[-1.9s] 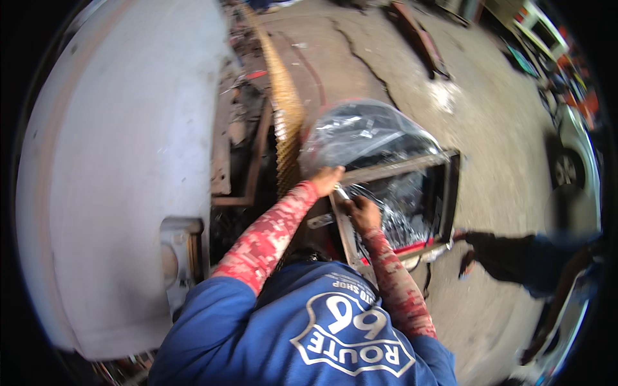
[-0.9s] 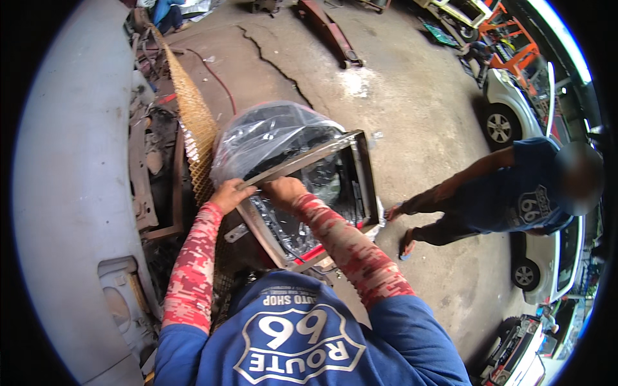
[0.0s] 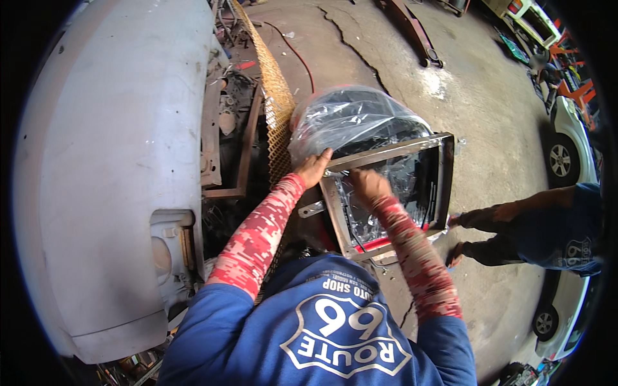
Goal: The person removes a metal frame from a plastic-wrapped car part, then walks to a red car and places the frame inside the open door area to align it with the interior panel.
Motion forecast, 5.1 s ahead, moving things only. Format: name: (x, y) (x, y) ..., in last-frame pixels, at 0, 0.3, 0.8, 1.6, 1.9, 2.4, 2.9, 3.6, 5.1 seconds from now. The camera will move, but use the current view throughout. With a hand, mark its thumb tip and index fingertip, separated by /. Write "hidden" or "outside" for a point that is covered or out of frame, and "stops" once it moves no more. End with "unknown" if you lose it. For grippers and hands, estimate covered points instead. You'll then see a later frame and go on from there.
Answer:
small silver wrench: (343, 174) (343, 173) (330, 186) (330, 185) (332, 184) (345, 171) (340, 164) (338, 172) (343, 171)
right hand: (349, 179)/(351, 179) (347, 180)/(352, 180) (332, 190)/(333, 198) (331, 191)/(331, 198) (333, 190)/(337, 194) (355, 172)/(354, 166) (329, 169)/(325, 183) (340, 178)/(340, 181) (359, 170)/(357, 169)

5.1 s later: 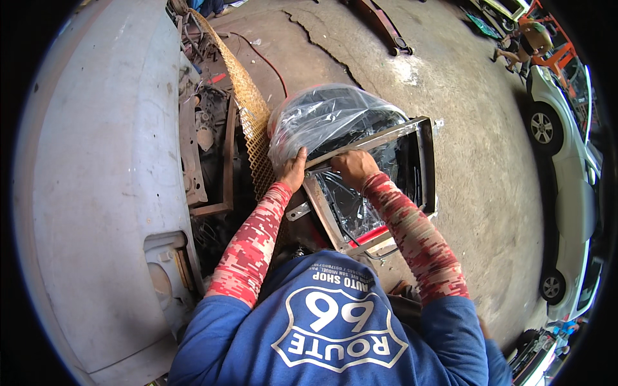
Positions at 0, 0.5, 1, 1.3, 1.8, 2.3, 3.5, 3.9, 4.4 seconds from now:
small silver wrench: (324, 170) (318, 178) (314, 184) (323, 170) (306, 183) (296, 183) (300, 181) (311, 168) (317, 163)
right hand: (340, 167)/(338, 165) (329, 187)/(330, 184) (324, 195)/(322, 192) (341, 173)/(338, 169) (310, 190)/(316, 186) (306, 182)/(310, 174) (309, 188)/(306, 172) (310, 186)/(310, 174) (323, 172)/(322, 169)

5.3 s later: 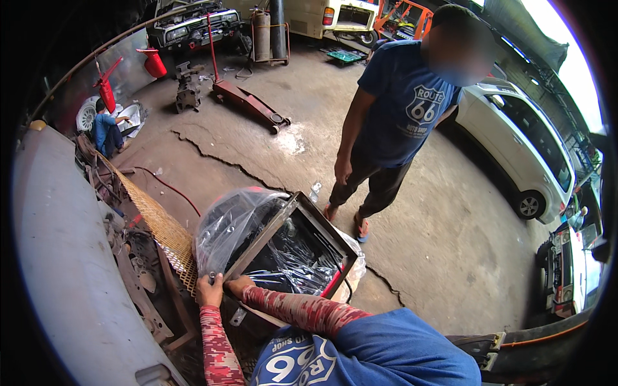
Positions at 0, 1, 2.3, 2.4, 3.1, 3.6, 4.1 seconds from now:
left hand: (218, 275)/(213, 280) (221, 271)/(225, 278) stops

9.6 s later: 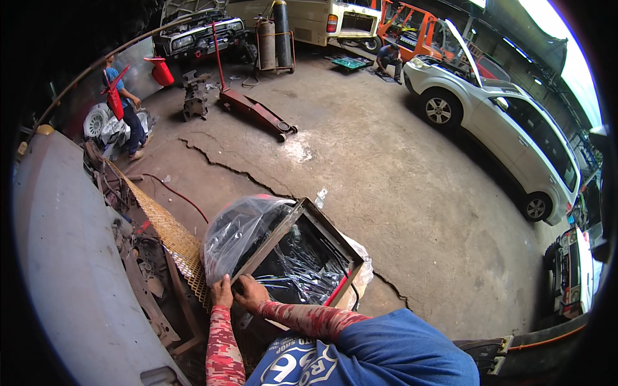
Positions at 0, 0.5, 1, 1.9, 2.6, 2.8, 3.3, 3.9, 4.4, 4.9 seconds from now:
left hand: (226, 274)/(228, 282) (226, 275)/(228, 283) (227, 274)/(230, 283) (224, 279)/(226, 286) (231, 286)/(231, 290) (231, 285)/(230, 291) (230, 286)/(229, 291) (229, 278)/(231, 287) (234, 280)/(237, 287) (228, 285)/(222, 287)

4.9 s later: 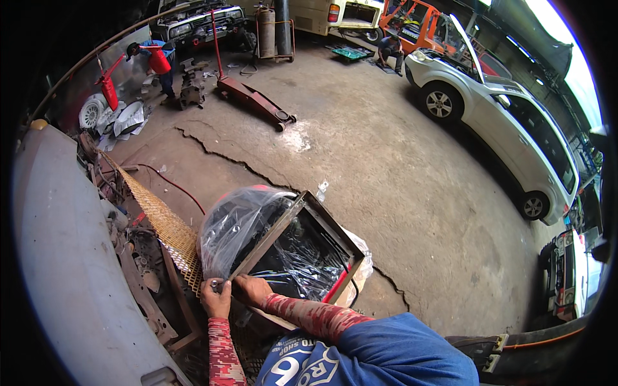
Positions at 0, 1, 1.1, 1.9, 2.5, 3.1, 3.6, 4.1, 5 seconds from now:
small silver wrench: (216, 289) (220, 289) (220, 289) (223, 289) (224, 290) (230, 313) (226, 308) (225, 309) (235, 294)
left hand: (226, 282)/(220, 283) (233, 289)/(222, 282) (232, 289)/(219, 283) (229, 290)/(220, 285) (228, 287)/(221, 281) (237, 296)/(233, 289) (233, 292)/(230, 287) (235, 291)/(232, 293) (243, 290)/(236, 285)
right hand: (236, 290)/(237, 283) (236, 293)/(237, 282) (236, 293)/(237, 282) (238, 289)/(236, 283) (239, 288)/(239, 283) (239, 289)/(237, 284) (240, 289)/(236, 283) (238, 290)/(239, 286) (247, 285)/(247, 292)

